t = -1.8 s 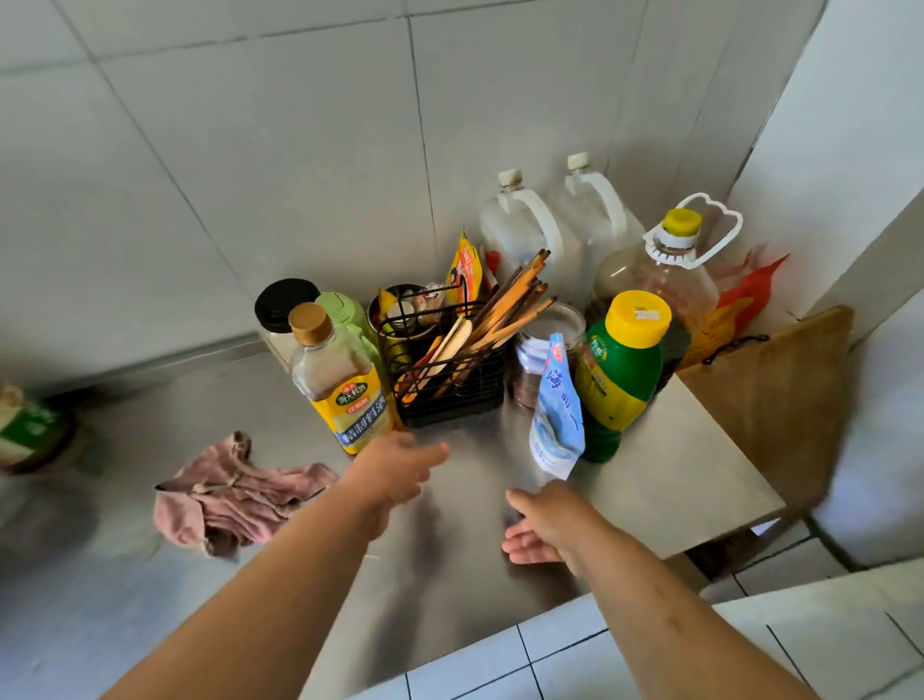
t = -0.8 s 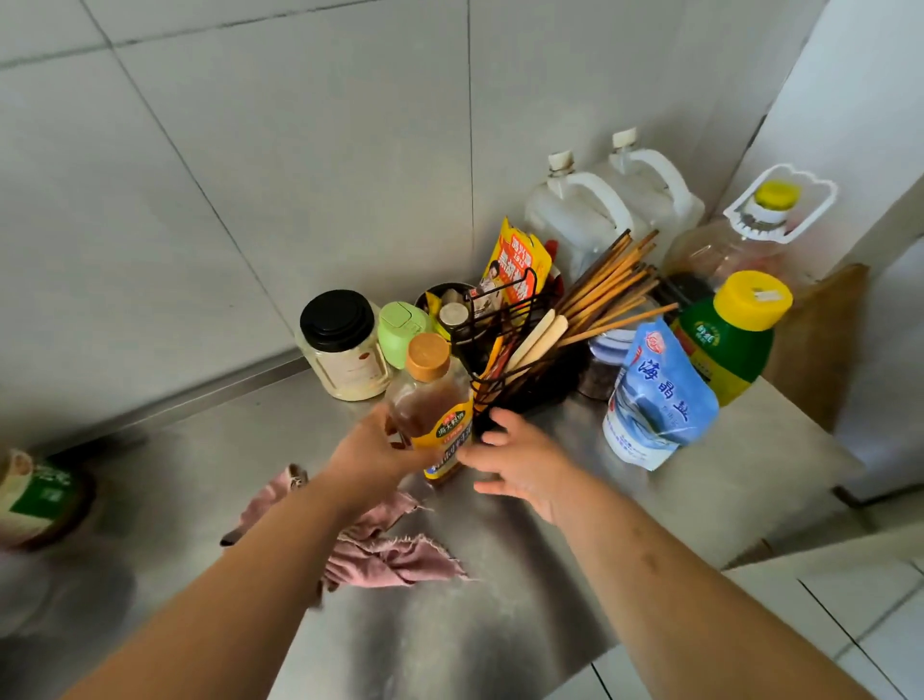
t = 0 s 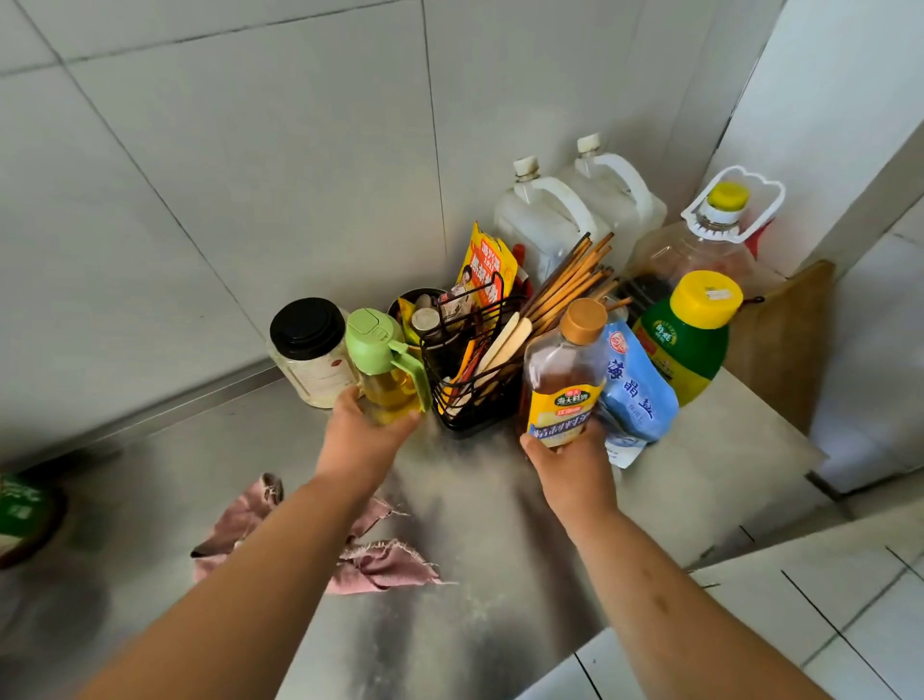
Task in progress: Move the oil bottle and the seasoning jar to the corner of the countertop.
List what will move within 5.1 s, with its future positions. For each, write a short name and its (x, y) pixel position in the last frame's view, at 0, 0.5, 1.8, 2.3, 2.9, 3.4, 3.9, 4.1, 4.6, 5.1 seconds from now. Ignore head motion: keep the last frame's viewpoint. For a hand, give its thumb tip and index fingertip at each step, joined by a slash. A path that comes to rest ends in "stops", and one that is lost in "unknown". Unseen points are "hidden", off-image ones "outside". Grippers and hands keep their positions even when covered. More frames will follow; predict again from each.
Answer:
orange-capped bottle with yellow label: (564, 378) (567, 379) (552, 322) (552, 345) stops
black wire basket of chopsticks: (481, 364) (486, 359) (428, 457) (334, 499) (295, 473) (398, 418) (440, 403) (447, 396) (459, 393) (459, 393)
oil dispenser with green lid: (384, 367) (381, 366) (381, 366) (381, 366) (425, 366) (576, 434) (580, 425) (590, 428) stops
white jar with black lid: (313, 354) (313, 354) (313, 354) (313, 354) (313, 354) (313, 354) (313, 354) (313, 354) (328, 348) (368, 339)
left hand: (421, 410)/(367, 386) (464, 375)/(456, 400) (373, 499)/(376, 515) (232, 562)/(267, 570) (196, 534)/(225, 543) (329, 455)/(340, 469) (392, 426)/(403, 453) (391, 405)/(392, 448) (322, 340)/(289, 335) (284, 406)/(275, 400)
right hand: (525, 434)/(567, 414) (500, 442)/(514, 455) (529, 415)/(529, 402) (457, 461)/(449, 448) (408, 415)/(397, 408) (557, 464)/(555, 463) (548, 473)/(578, 474) (544, 505)/(575, 531) (485, 492)/(504, 519) (411, 507)/(412, 507)

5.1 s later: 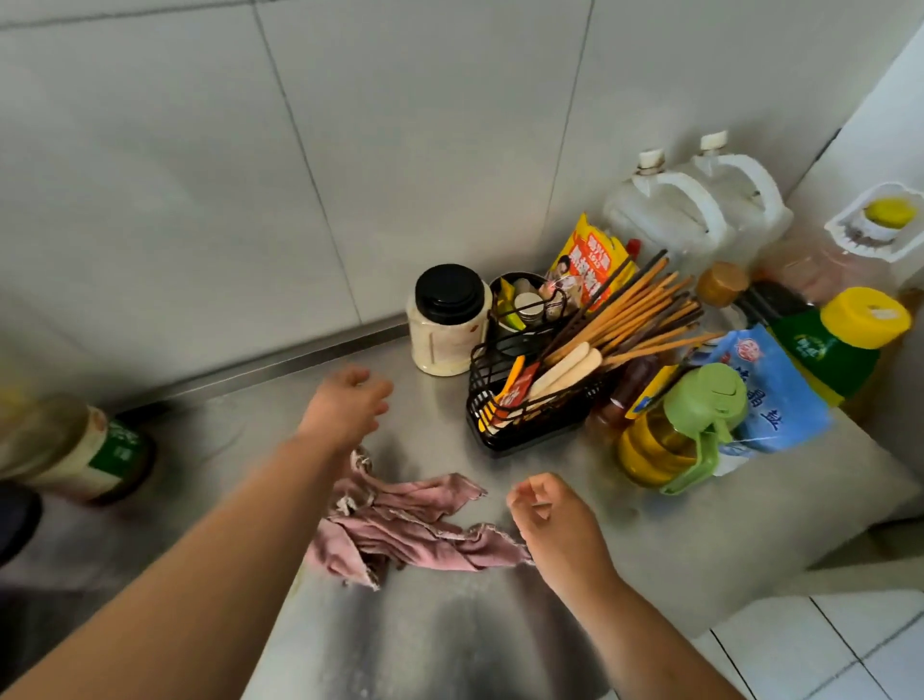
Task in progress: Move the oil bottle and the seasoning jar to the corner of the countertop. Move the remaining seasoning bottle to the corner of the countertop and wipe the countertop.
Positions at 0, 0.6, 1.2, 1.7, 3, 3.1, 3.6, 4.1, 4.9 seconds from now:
pink cloth: (401, 524) (369, 507) (191, 649) outside (370, 572) (277, 617) (253, 693) (238, 553) (238, 553)
clear jar with dark lid: (14, 549) (14, 549) (14, 549) (14, 549) (14, 549) (14, 549) (14, 549) (11, 554) (24, 568)
tall oil bottle with green label: (65, 447) (65, 447) (65, 447) (65, 447) (65, 447) (65, 447) (65, 447) (65, 447) (93, 383)
left hand: (391, 381)/(374, 374) (210, 668)/(217, 648) outside outside outside outside outside outside (24, 574)/outside
right hand: (512, 495)/(515, 495) (356, 528)/(340, 491) (157, 662)/(152, 626) outside (323, 589)/(359, 535) (223, 641)/(259, 576) (220, 674)/(217, 618) (16, 485)/(88, 402) outside/(74, 311)

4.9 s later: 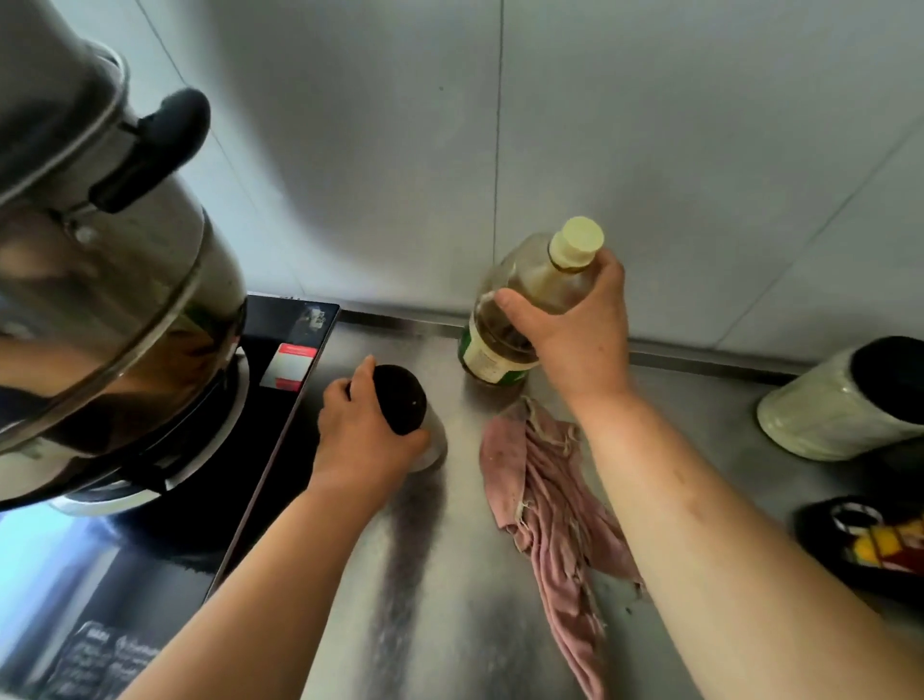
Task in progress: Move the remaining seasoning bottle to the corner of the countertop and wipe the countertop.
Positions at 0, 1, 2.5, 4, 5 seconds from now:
pink cloth: (552, 512) (552, 512) (552, 512) (557, 554) (496, 408)
clear jar with dark lid: (404, 417) (786, 606) (920, 647) stops
tall oil bottle with green label: (525, 303) outside outside outside hidden
left hand: (422, 430)/(366, 355) outside/(857, 542) (817, 656)/(823, 550) (445, 481)/(459, 465) (381, 429)/(386, 417)
right hand: (496, 291)/(578, 242) outside outside (655, 509)/(710, 510) (467, 375)/(504, 349)

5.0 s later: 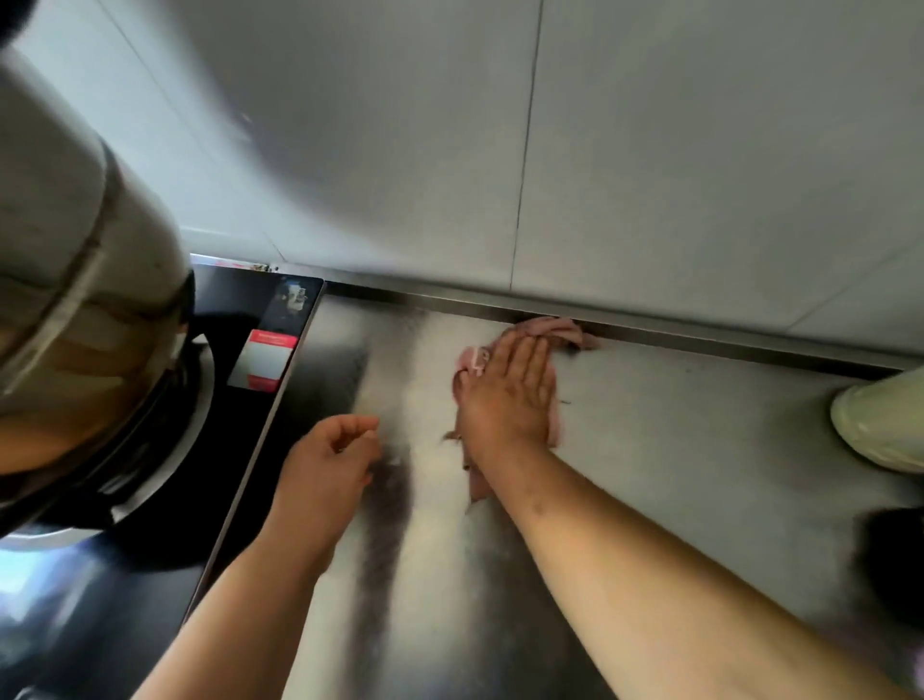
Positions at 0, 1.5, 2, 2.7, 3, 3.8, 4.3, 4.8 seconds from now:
pink cloth: (508, 397) (582, 476) (635, 485) (744, 380) (666, 363) (499, 317) (374, 285) (425, 299)
left hand: (375, 437)/(380, 423) (433, 459)/(441, 449) (489, 430)/(499, 424) (486, 419)/(498, 409) (443, 439)/(455, 431) (338, 501)/(344, 497) (334, 497)/(340, 491) (371, 466)/(377, 456)
right hand: (476, 364)/(519, 331) (605, 455)/(624, 402) (647, 459)/(620, 420) (735, 370)/(807, 343) (636, 349)/(643, 312) (428, 316)/(427, 274) (346, 324)/(329, 281) (438, 342)/(398, 286)

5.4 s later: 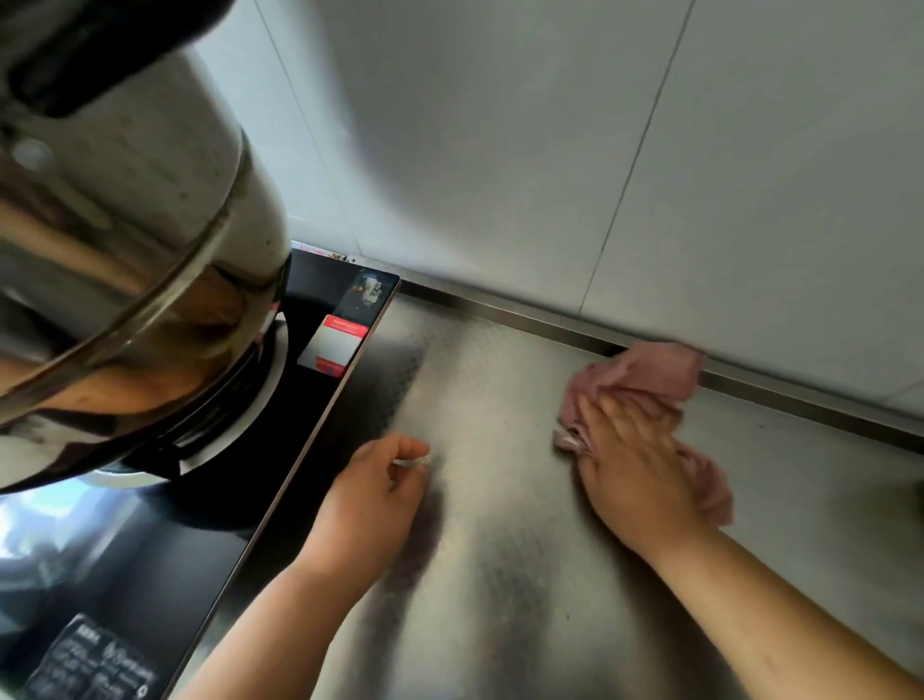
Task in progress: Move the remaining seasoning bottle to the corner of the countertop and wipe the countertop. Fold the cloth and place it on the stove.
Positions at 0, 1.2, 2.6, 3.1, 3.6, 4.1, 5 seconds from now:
pink cloth: (642, 419) (315, 599) outside outside outside (693, 533) outside
left hand: (425, 464)/(431, 461) outside outside outside outside outside/(426, 697) (528, 659)/(509, 672)
right hand: (585, 450)/(586, 395) (208, 669)/(224, 591) outside outside outside/(378, 661) (666, 502)/(719, 460) (634, 695)/outside

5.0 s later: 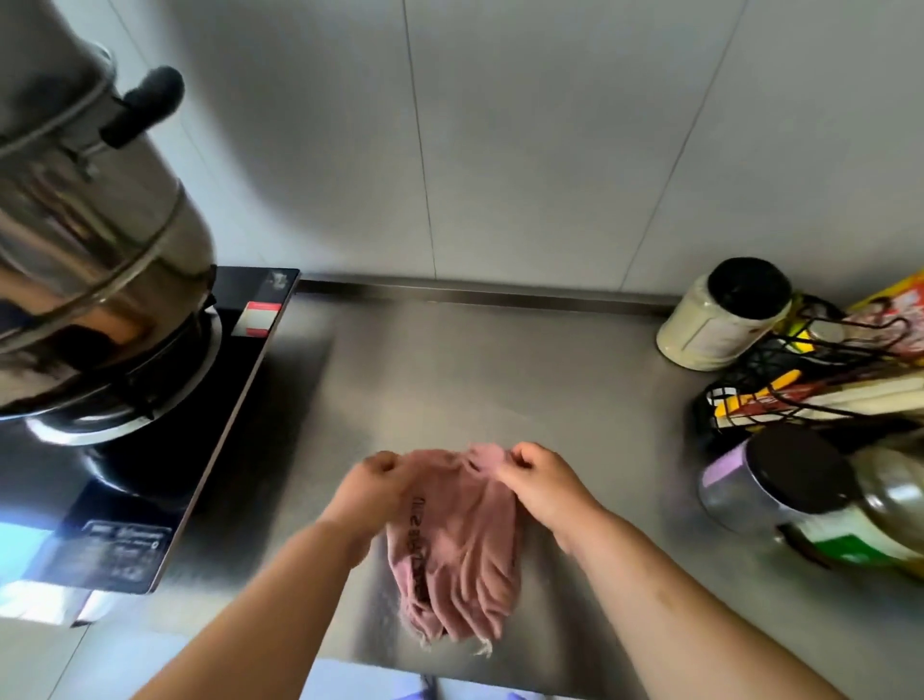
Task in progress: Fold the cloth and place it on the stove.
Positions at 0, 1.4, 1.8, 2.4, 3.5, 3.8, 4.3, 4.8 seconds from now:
pink cloth: (453, 541) (489, 375) (465, 464) (469, 469) (476, 447) (466, 443) (423, 451) (385, 449)
left hand: (423, 463)/(416, 484) (385, 345)/(394, 351) (372, 491)/(366, 481) (394, 468)/(371, 479) (370, 424)/(361, 407) (357, 459)/(356, 449) (334, 465)/(333, 458) (338, 459)/(338, 465)
right hand: (488, 461)/(505, 479) (559, 415)/(565, 411) (547, 487)/(551, 492) (607, 481)/(615, 479) (604, 419)/(622, 427) (558, 442)/(565, 446) (471, 438)/(495, 442) (395, 449)/(427, 447)

